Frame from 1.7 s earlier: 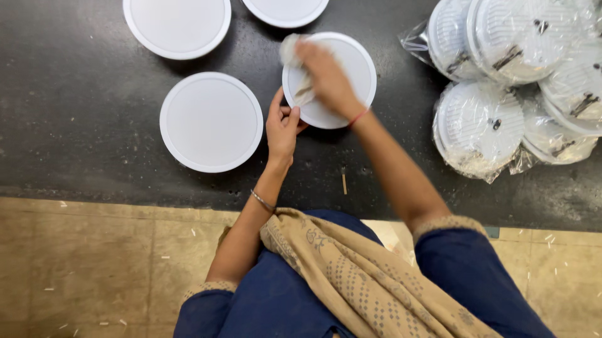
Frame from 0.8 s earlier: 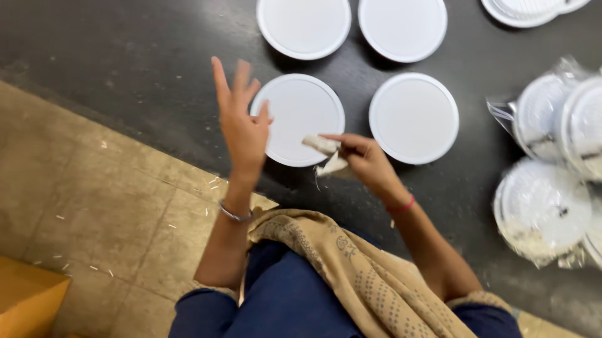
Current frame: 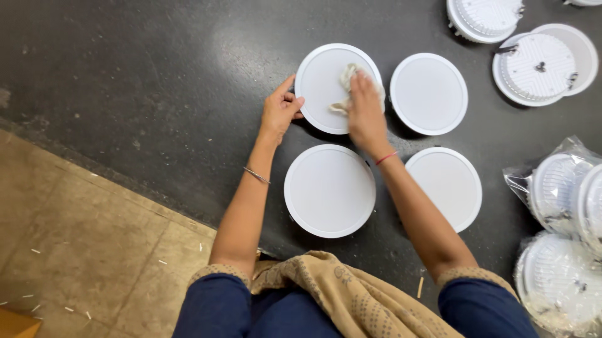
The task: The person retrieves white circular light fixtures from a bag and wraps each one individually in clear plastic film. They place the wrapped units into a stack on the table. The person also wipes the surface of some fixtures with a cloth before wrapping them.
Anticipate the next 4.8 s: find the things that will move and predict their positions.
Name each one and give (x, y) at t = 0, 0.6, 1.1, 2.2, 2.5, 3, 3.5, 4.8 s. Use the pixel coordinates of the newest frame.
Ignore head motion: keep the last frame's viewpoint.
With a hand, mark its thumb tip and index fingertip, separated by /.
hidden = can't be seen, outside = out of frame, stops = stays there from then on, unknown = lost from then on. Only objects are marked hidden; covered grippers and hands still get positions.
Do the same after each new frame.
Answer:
off-white wiping cloth: (350, 86) (353, 65) (364, 98) (391, 97) (445, 60) (362, 132) (489, 247) (489, 247)
left hand: (306, 97)/(297, 70) (304, 98)/(298, 71) (303, 94)/(298, 71) (396, 80)/(402, 75) (395, 81)/(400, 72) (390, 82)/(395, 73) (437, 187)/(458, 172) outside
right hand: (348, 103)/(345, 74) (334, 75)/(354, 48) (368, 108)/(362, 97) (403, 110)/(401, 92) (459, 60)/(456, 48) (385, 145)/(377, 128) (522, 317)/(523, 306) outside

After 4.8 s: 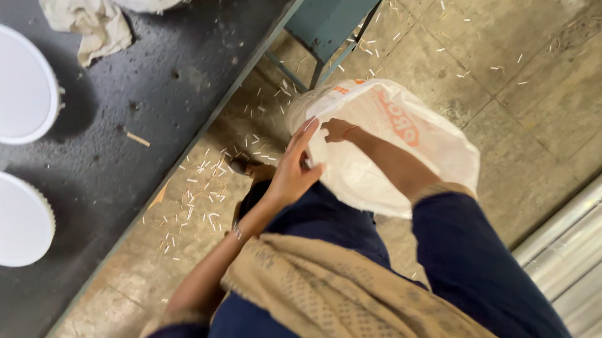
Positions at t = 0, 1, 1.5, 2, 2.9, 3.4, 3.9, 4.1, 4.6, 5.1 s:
clear plastic bag: hidden hidden (305, 107) (156, 105) outside outside outside outside outside outside
white sack with orange print: (386, 148) (342, 124) (301, 136) (219, 184) hidden hidden hidden hidden hidden hidden
left hand: (321, 165)/(316, 118) (272, 162)/(243, 122) (264, 133)/(243, 107) (124, 114)/(112, 89) outside (4, 268)/outside outside outside outside outside
right hand: (315, 145)/(311, 127) (283, 88)/(282, 86) (317, 77)/(315, 77) (136, 92)/(104, 58) (34, 207)/(9, 207) (80, 206)/(39, 218) (64, 212)/(34, 221) (58, 218)/(29, 226) (82, 198)/(47, 214) (58, 174)/(26, 195)

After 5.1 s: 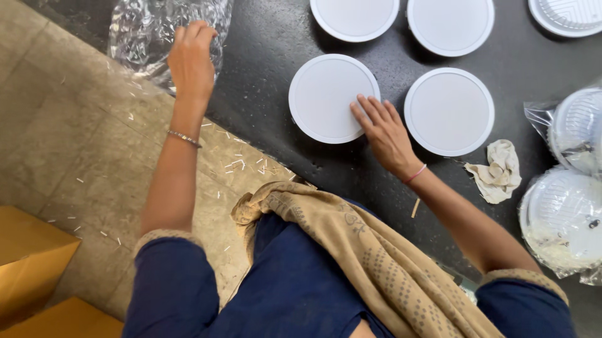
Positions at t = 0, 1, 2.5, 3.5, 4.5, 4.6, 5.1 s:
white round light fixture: (334, 99) (345, 125) (322, 115) (330, 99) (356, 176) (354, 176) (360, 179)
clear plastic bag: (165, 39) (264, 85) (310, 106) (364, 95) (378, 164) stops
left hand: (203, 46)/(213, 33) (304, 113)/(341, 82) (365, 149)/(397, 117) (311, 113)/(312, 85) (368, 139)/(362, 131) (367, 141)/(362, 131) (357, 167)/(374, 141)
right hand: (372, 127)/(353, 103) (393, 114)/(381, 117) (368, 121)/(362, 121) (442, 110)/(426, 92) (378, 153)/(365, 127) (371, 154)/(362, 126) (377, 138)/(376, 127)

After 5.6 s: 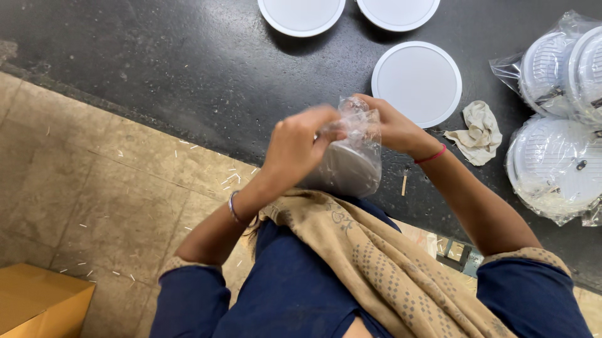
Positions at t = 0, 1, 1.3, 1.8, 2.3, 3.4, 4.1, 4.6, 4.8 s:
white round light fixture: (337, 167) (328, 171) (327, 171) (353, 153) (486, 60) (475, 99) stops
white round light fixture: (417, 84) (417, 84) (417, 84) (417, 84) (412, 90) (307, 86) stops
clear plastic bag: (349, 152) (333, 164) (331, 165) (357, 148) (485, 62) (476, 101) stops
white sack with orange print: (419, 239) (419, 239) (419, 239) (419, 239) (419, 239) (402, 273) (381, 336) outside outside
left hand: (343, 138)/(336, 119) (338, 142)/(331, 131) (321, 140)/(325, 134) (316, 99)/(317, 81) (378, 91)/(372, 74) (405, 208)/(416, 205) (403, 270)/(426, 288) outside outside
right hand: (346, 130)/(342, 120) (344, 136)/(343, 131) (346, 138)/(344, 139) (374, 133)/(391, 134) (500, 87)/(506, 91) (368, 246)/(367, 240) (308, 333)/(315, 320) (403, 302)/(393, 295) (404, 293)/(401, 290)

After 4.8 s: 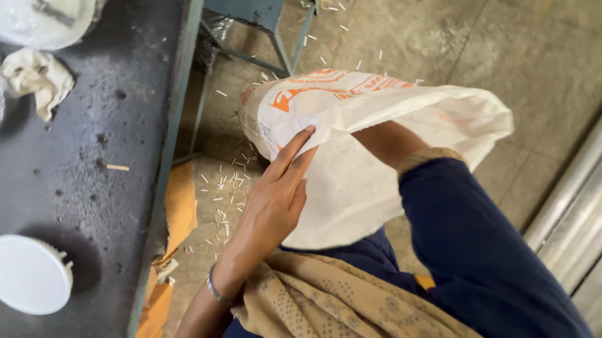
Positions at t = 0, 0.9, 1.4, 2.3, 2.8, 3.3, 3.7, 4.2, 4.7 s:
clear plastic bag: hidden hidden (278, 102) (272, 76) (252, 95) (110, 157) (67, 180) (31, 256) outside
white sack with orange print: (362, 150) (329, 128) (261, 100) (261, 100) (261, 100) (261, 100) (261, 100) (261, 100) hidden
left hand: (300, 184)/(315, 145) (227, 131)/(218, 82) (222, 115)/(201, 80) (229, 103)/(215, 93) (229, 124)/(217, 117) (104, 183)/(98, 185) (72, 200)/(38, 197) outside outside
right hand: (307, 98)/(314, 95) (304, 102)/(299, 87) (292, 113)/(287, 105) (306, 96)/(295, 95) (286, 102)/(270, 101) (273, 105)/(277, 75) (123, 103)/(109, 101) outside outside

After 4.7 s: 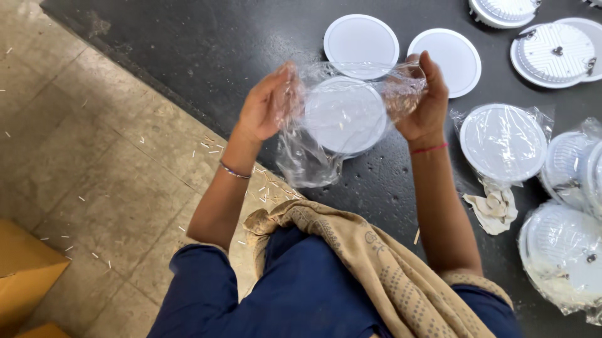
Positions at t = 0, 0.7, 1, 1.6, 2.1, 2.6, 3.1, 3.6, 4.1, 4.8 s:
white round light fixture: (345, 115) (345, 115) (345, 115) (345, 115) (344, 113) (401, 151) (373, 163) (349, 143) (344, 135) (345, 131)
clear plastic bag: (339, 115) (373, 115) (356, 134) (260, 112) (247, 109) (295, 115) (367, 152) (348, 137) (338, 126) (342, 138)
left hand: (287, 68)/(296, 70) (374, 199)/(378, 187) (292, 106)/(273, 87) (197, 96)/(199, 101) (195, 83)/(195, 88) (251, 77)/(250, 80) (339, 112)/(336, 114) (308, 112)/(302, 114) (306, 106)/(282, 86) (374, 180)/(382, 169)
right hand: (426, 57)/(412, 69) (344, 109)/(359, 44) (370, 105)/(315, 82) (360, 137)/(359, 111) (332, 147)/(329, 125) (450, 157)/(439, 151) (416, 175)/(407, 170) (387, 151)/(381, 144) (378, 140)/(373, 135) (383, 144)/(377, 138)

